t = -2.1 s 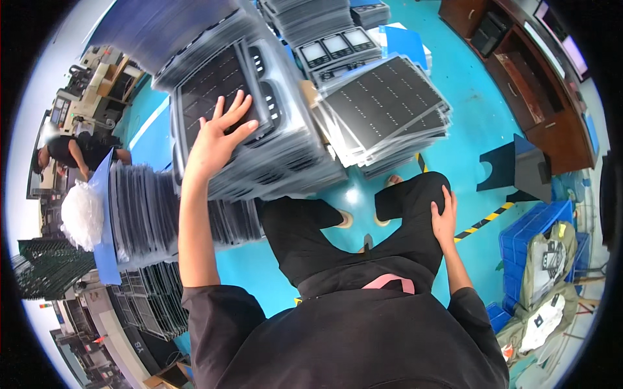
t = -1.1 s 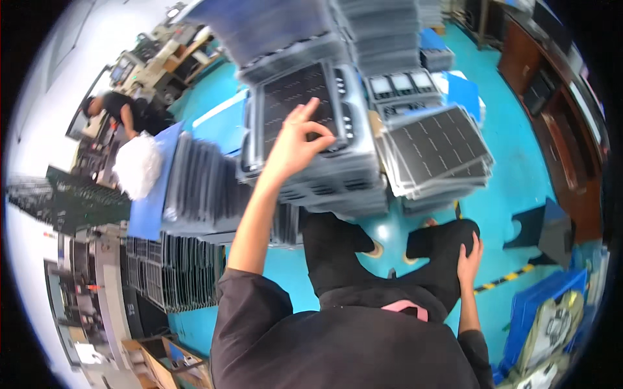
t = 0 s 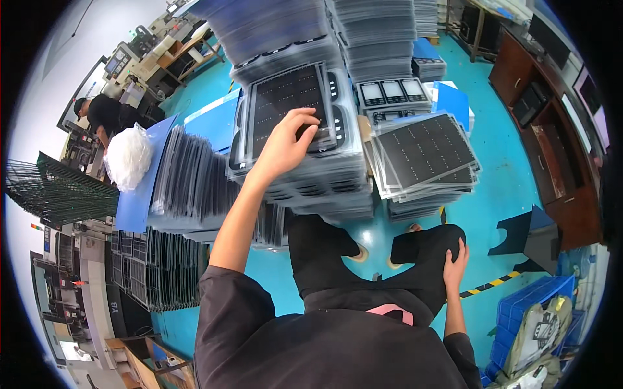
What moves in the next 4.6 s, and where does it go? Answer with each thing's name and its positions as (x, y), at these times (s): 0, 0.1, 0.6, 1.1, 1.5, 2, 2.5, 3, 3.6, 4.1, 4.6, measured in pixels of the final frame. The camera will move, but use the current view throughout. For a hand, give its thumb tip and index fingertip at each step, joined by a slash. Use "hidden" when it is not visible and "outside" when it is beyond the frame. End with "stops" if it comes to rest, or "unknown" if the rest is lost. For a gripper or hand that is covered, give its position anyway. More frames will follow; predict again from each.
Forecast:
ball of crumpled plastic film: (128, 158) (128, 158) (128, 158) (128, 158) (128, 158) (128, 158) (128, 158) (128, 158) (124, 148) (298, 268) (335, 261)
black panel with clear border: (285, 105) (285, 105) (290, 101) (315, 155) (328, 142) (330, 246) (436, 146) (417, 158) stops
clear plastic film sheet: hidden hidden hidden (337, 183) (335, 176) (175, 187) (190, 210) (216, 248) (300, 237) (332, 234) hidden
left hand: (315, 129)/(314, 125) (317, 132)/(316, 128) (291, 108)/(289, 110) (329, 170)/(325, 170) (292, 169)/(293, 169) (116, 148)/(113, 149) unknown

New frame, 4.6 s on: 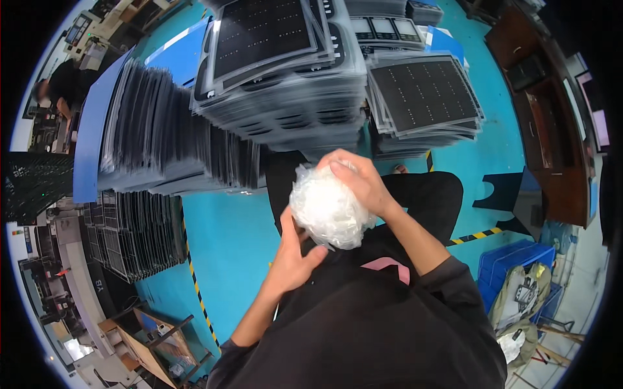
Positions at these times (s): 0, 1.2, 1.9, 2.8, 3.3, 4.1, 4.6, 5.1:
ball of crumpled plastic film: (329, 206) (296, 246) (320, 246) (324, 248) (396, 155) stops
left hand: (319, 242)/(285, 197) (262, 227)/(266, 212) (277, 203)/(285, 193) (319, 231)/(324, 210) (304, 182)/(310, 172) (306, 45)/(310, 27) stops
right hand: (327, 176)/(317, 175) (311, 240)/(305, 207) (325, 214)/(316, 194) (326, 221)/(323, 200) (363, 190)/(359, 177) (359, 134)/(351, 122) (357, 127)/(350, 119) (353, 134)/(349, 127)

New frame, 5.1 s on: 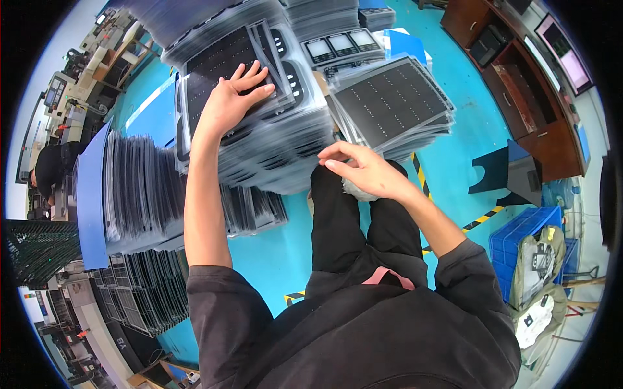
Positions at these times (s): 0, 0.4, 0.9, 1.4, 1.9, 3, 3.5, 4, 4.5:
black panel with clear border: (224, 74) (224, 74) (224, 74) (224, 74) (223, 80) (267, 118) (326, 284) (423, 99) (387, 92)
clear plastic film sheet: hidden hidden hidden hidden hidden (286, 179) (180, 259) (214, 236) (354, 245)
right hand: (326, 164)/(322, 158) (331, 172)/(326, 167) (334, 178)/(329, 173) (340, 187)/(335, 181) (334, 186)/(327, 179) (330, 209)/(331, 212) (386, 279)/(378, 278) (420, 151)/(411, 148) (379, 245)/(358, 236)

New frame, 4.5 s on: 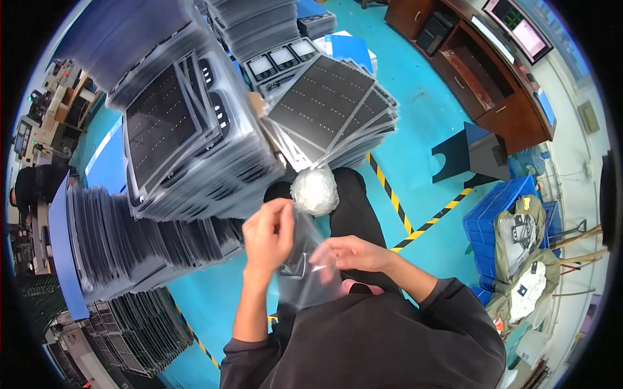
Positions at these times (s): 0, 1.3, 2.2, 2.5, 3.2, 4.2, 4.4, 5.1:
black panel with clear border: (159, 124) (159, 124) (159, 124) (158, 116) (194, 173) (344, 102) (335, 103) (335, 103)
clear plastic film sheet: hidden hidden hidden hidden hidden (111, 216) (190, 220) (311, 204)
left hand: (289, 209)/(287, 206) (205, 132)/(194, 108) (202, 125)/(196, 108) (201, 126)/(196, 125) (192, 198)/(195, 200) (49, 217)/(45, 215) (169, 264)/(161, 249) (302, 228)/(299, 220)
right hand: (332, 261)/(310, 255) (329, 219)/(331, 198) (326, 229)/(327, 208) (328, 230)/(330, 209) (247, 221)/(260, 230) (350, 150)/(345, 164) (325, 203)/(326, 192) (337, 204)/(338, 195)

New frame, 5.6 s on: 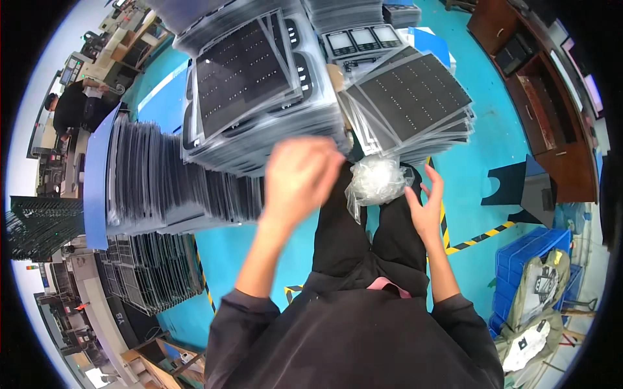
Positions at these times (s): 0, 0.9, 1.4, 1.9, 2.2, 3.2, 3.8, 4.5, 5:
black panel with clear border: (240, 75) (240, 75) (240, 75) (238, 68) (272, 56) (284, 129) (423, 152) (419, 105) (419, 105)
clear plastic film sheet: hidden hidden hidden hidden hidden (283, 193) (126, 105) (340, 150) (385, 211)
left hand: (333, 155)/(331, 149) (288, 82)/(281, 60) (284, 76)/(282, 60) (284, 77)/(278, 76) (251, 102)/(247, 102) (251, 179)/(244, 178) (46, 90)/(44, 98) (339, 99)/(339, 107) (367, 251)/(368, 246)
right hand: (404, 190)/(423, 166) (398, 190)/(409, 170) (398, 193)/(408, 173) (393, 196)/(402, 176) (372, 211)/(371, 185) (297, 212)/(294, 196) (432, 207)/(419, 192) (399, 167)/(405, 163) (405, 208)/(408, 201)

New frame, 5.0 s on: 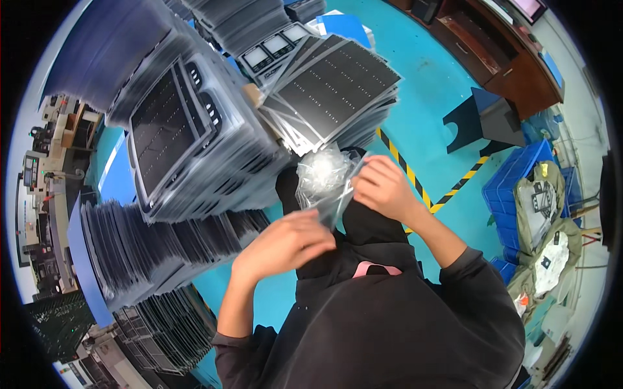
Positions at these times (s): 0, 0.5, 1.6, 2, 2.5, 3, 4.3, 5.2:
ball of crumpled plastic film: (324, 175) (324, 177) (325, 188) (321, 189) (316, 189) (321, 192) hidden (322, 187)
black panel with clear border: (163, 128) (163, 128) (163, 128) (163, 128) (163, 128) (163, 128) (204, 180) (327, 81)
clear plastic film sheet: (334, 202) (324, 189) hidden hidden hidden hidden hidden hidden
clear plastic film sheet: hidden hidden hidden hidden hidden hidden (197, 265) (150, 299)
left hand: (328, 245)/(329, 241) (325, 201)/(296, 174) (294, 188)/(271, 157) (197, 143)/(185, 113) (195, 135)/(193, 112) (205, 138)/(202, 138) (150, 249)/(142, 257) (72, 227)/(74, 212)
right hand: (355, 191)/(354, 184) (346, 181)/(348, 163) (346, 165)/(349, 144) (347, 168)/(344, 153) (337, 170)/(332, 155) (340, 171)/(335, 158) (307, 235)/(311, 235) (355, 131)/(352, 141)

